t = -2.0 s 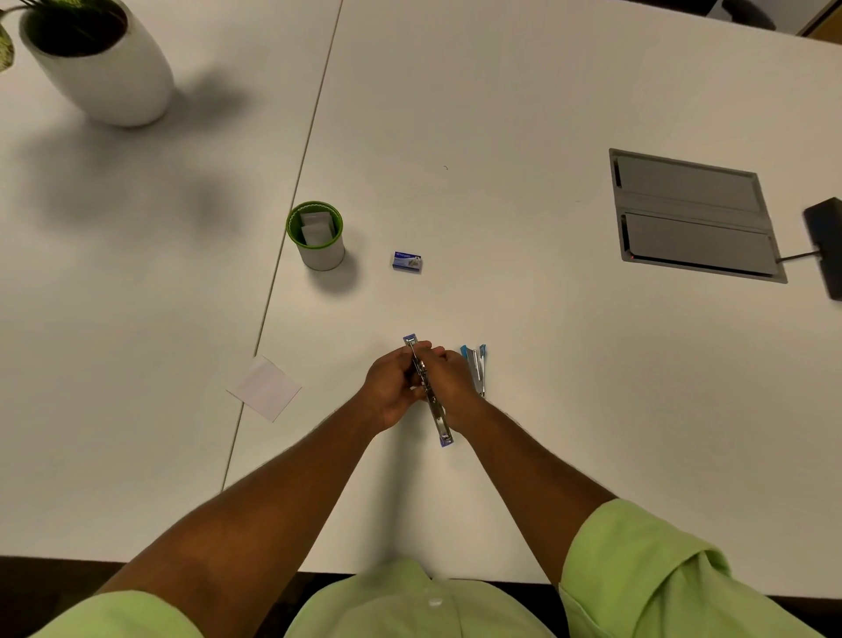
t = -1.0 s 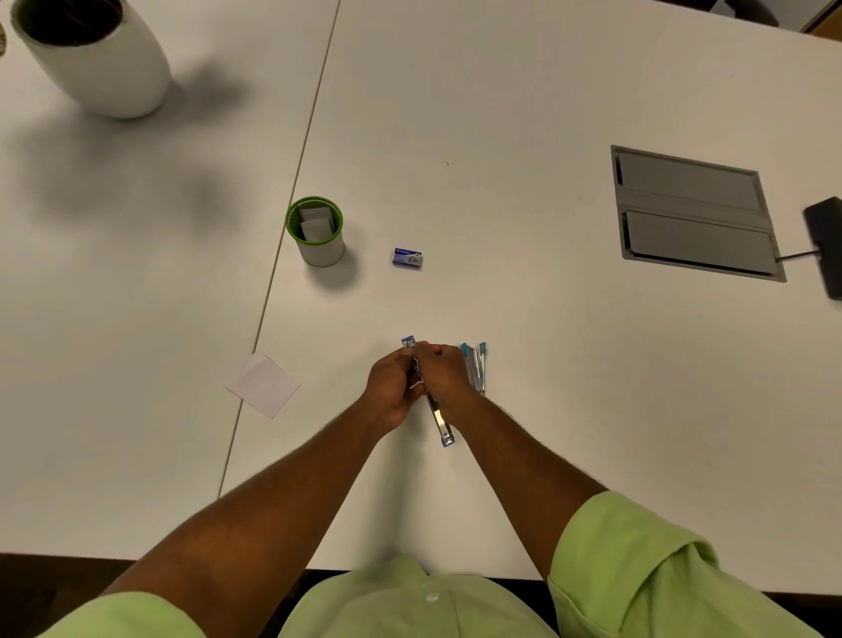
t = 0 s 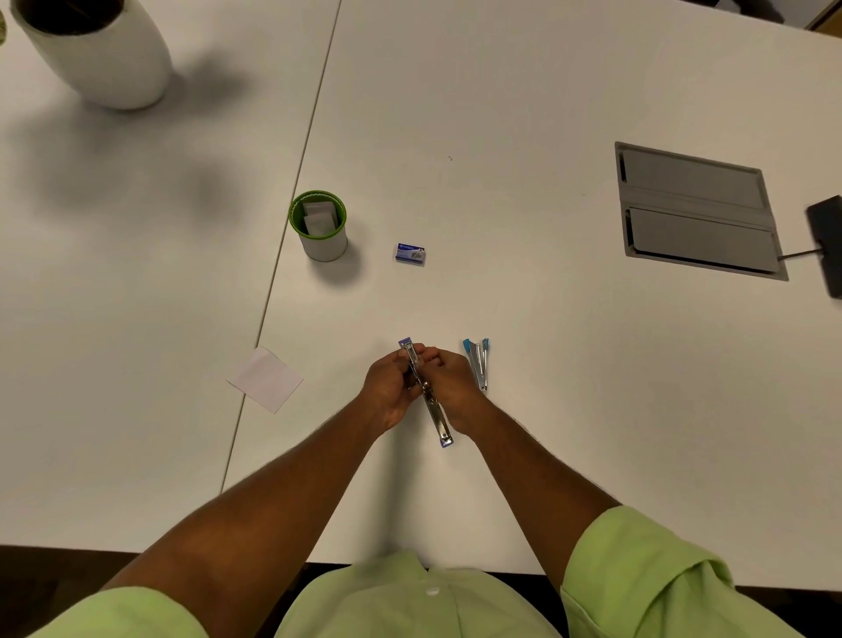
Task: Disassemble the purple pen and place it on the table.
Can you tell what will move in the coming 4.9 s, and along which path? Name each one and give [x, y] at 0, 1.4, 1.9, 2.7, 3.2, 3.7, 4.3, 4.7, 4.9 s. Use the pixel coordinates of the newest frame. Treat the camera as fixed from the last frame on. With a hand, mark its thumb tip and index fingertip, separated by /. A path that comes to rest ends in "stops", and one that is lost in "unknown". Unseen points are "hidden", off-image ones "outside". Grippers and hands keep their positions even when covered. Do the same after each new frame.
left hand: [414, 361]/[425, 353] [413, 368]/[429, 362] [402, 362]/[416, 355] [416, 351]/[430, 354] [409, 362]/[426, 357] [399, 355]/[417, 354] [412, 337]/[400, 354] [415, 345]/[401, 362] [399, 352]/[397, 368]
right hand: [419, 368]/[413, 368] [421, 371]/[425, 356] [429, 400]/[414, 399] [414, 378]/[414, 342] [414, 393]/[414, 359] [418, 391]/[441, 360] [421, 387]/[410, 396] [425, 395]/[411, 403] [416, 397]/[418, 398]

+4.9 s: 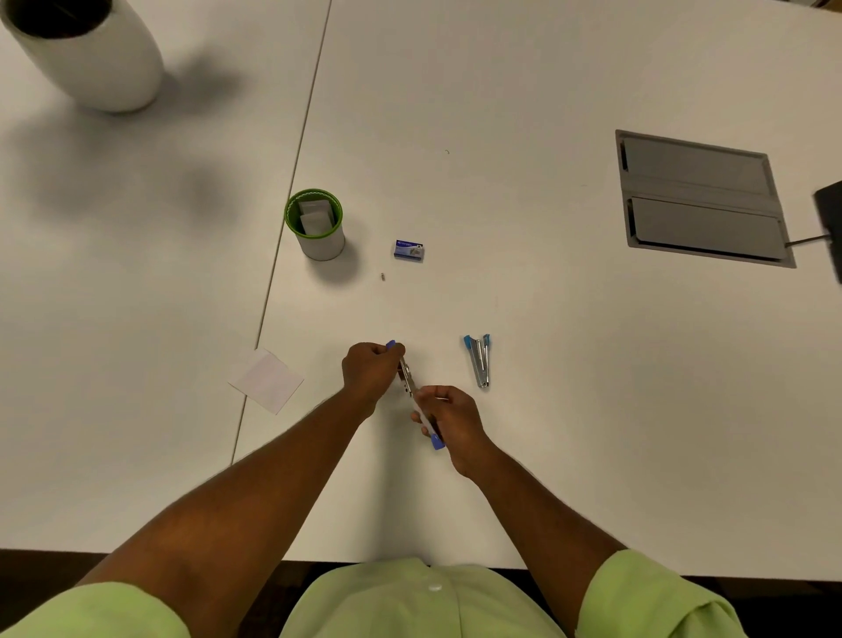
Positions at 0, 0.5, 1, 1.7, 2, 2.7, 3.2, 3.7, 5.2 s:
purple and silver stapler: [413, 395] [417, 395] [435, 370] [422, 334] [409, 313] stops
left hand: [399, 350]/[397, 366] [383, 360]/[394, 358] [348, 360]/[361, 351] [323, 354]/[304, 320] stops
right hand: [417, 395]/[418, 396] [424, 401]/[429, 399] [444, 376]/[448, 376] [439, 351]/[441, 346] [408, 357]/[406, 352] [400, 355]/[400, 357] [414, 351]/[406, 346] [397, 344]/[415, 347] [379, 275]/[383, 279]

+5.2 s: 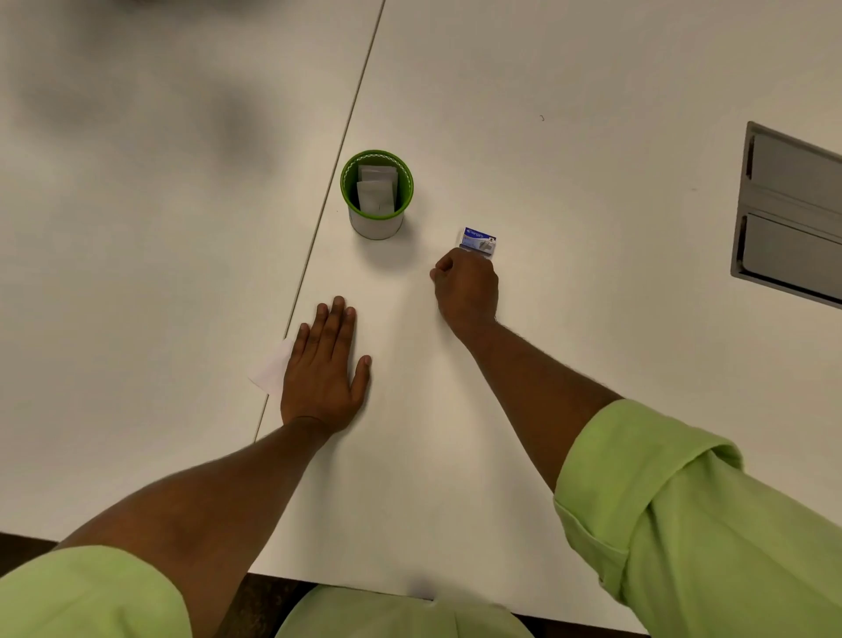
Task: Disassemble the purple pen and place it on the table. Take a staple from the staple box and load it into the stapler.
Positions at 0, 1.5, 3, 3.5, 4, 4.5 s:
purple and silver stapler: [516, 381] [516, 381] [513, 371] [506, 375] [468, 404] [456, 404]
pale pink paper square: [272, 372] [272, 372] [272, 372] [287, 375] [325, 381] [333, 373]
left hand: [361, 357]/[343, 310] [361, 357]/[343, 310] [363, 358]/[344, 312] [369, 360]/[353, 314] [422, 380]/[404, 329] [412, 387]/[406, 336]
right hand: [439, 269]/[442, 273] [390, 173]/[374, 169] [502, 369]/[516, 348] [505, 378]/[507, 363] [467, 412]/[470, 398] [446, 404]/[467, 395]

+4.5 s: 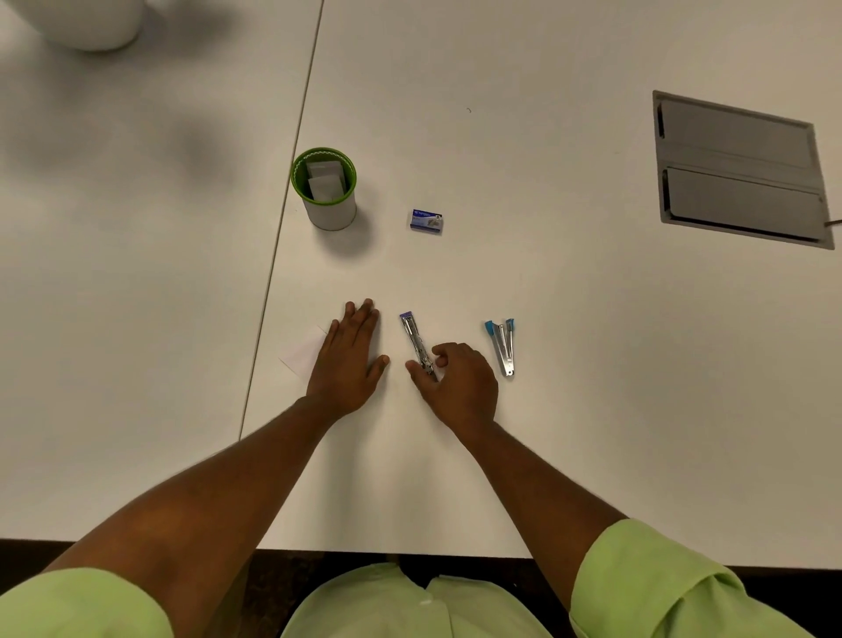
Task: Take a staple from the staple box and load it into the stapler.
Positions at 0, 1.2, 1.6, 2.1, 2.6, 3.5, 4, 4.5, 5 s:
small blue staple box: [426, 221] [426, 218] [428, 251] [418, 302] [421, 318] [403, 332] [399, 334] [404, 335] [405, 337]
left hand: [384, 355]/[371, 309] [418, 227]/[415, 215] [405, 254]/[408, 248] [403, 306]/[413, 289] [406, 319]/[411, 308] [412, 335]/[405, 322] [411, 337]/[409, 323] [417, 338]/[418, 325] [416, 339]/[417, 326]
right hand: [413, 361]/[434, 354] [430, 236]/[443, 225] [442, 255]/[447, 262] [428, 307]/[437, 295] [445, 321]/[445, 310] [442, 332]/[440, 321] [420, 333]/[428, 337] [433, 334]/[438, 338] [431, 331]/[435, 336]

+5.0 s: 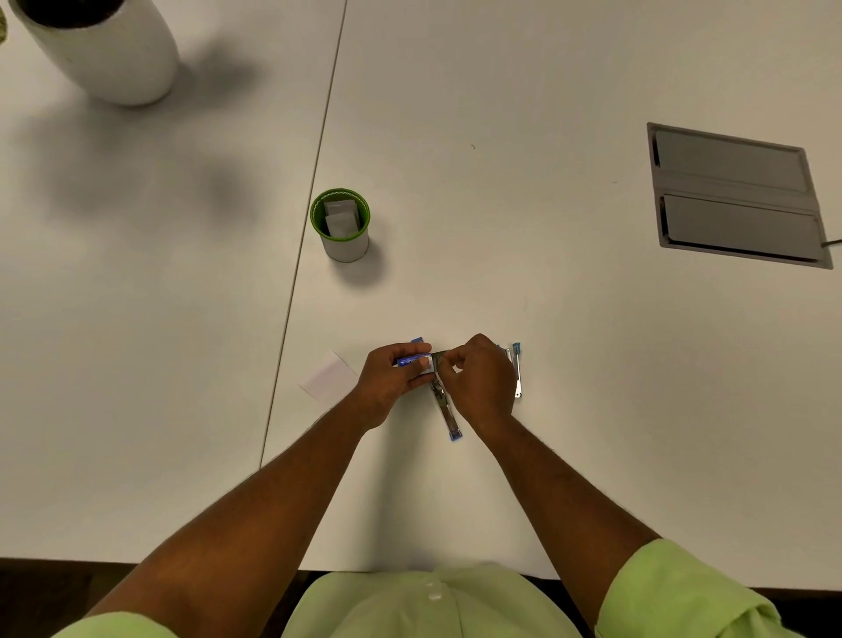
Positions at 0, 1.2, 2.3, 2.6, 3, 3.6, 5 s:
small blue staple box: [417, 363] [418, 360] [418, 370] [420, 377] [422, 371] [444, 300] [426, 254]
left hand: [428, 365]/[428, 352] [431, 360]/[432, 347] [430, 371]/[433, 360] [432, 376]/[436, 364] [430, 370]/[434, 359] [356, 338]/[333, 305] [368, 315]/[348, 277]
right hand: [442, 357]/[445, 362] [449, 354]/[456, 343] [442, 372]/[445, 365] [437, 379]/[438, 374] [435, 374]/[439, 370] [453, 307]/[458, 304] [463, 345]/[462, 336]

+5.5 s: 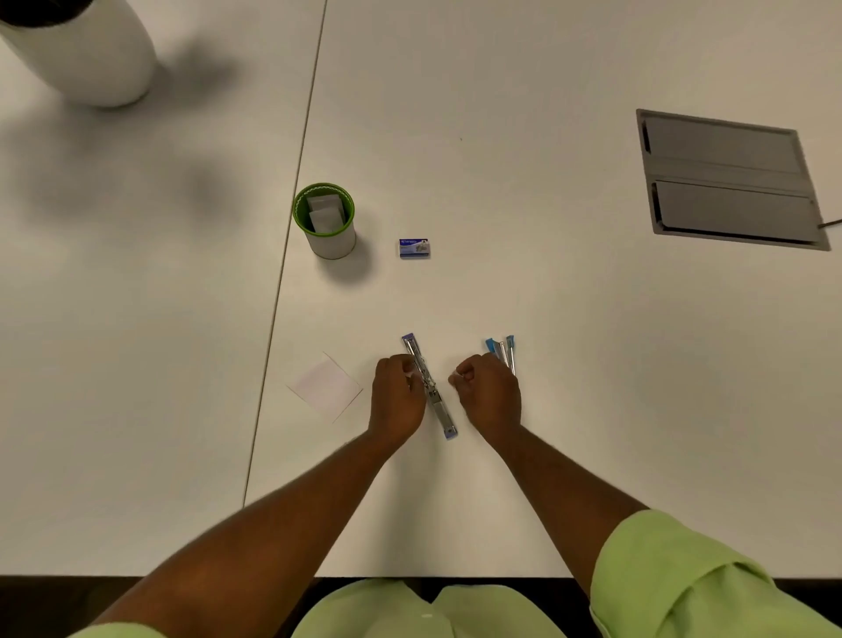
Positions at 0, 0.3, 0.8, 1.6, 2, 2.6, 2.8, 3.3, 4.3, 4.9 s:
purple and silver stapler: [430, 385] [430, 385] [428, 392] [437, 394] [443, 383] [442, 376] [437, 374] [436, 374] [429, 376] [422, 368]
left hand: [413, 373]/[414, 361] [412, 378]/[415, 370] [425, 374]/[437, 392] [433, 389]/[434, 374] [437, 386]/[445, 373] [432, 381]/[446, 372] [427, 381]/[446, 377] [423, 371]/[445, 375] [424, 382]/[443, 379] [420, 374]/[436, 370]
right hand: [453, 376]/[460, 375] [451, 370]/[452, 378] [439, 385]/[437, 390] [449, 384]/[449, 375] [448, 383]/[451, 374] [440, 376]/[442, 368] [440, 379]/[447, 365] [439, 372]/[440, 360] [425, 362]/[435, 375] [423, 360]/[429, 365]

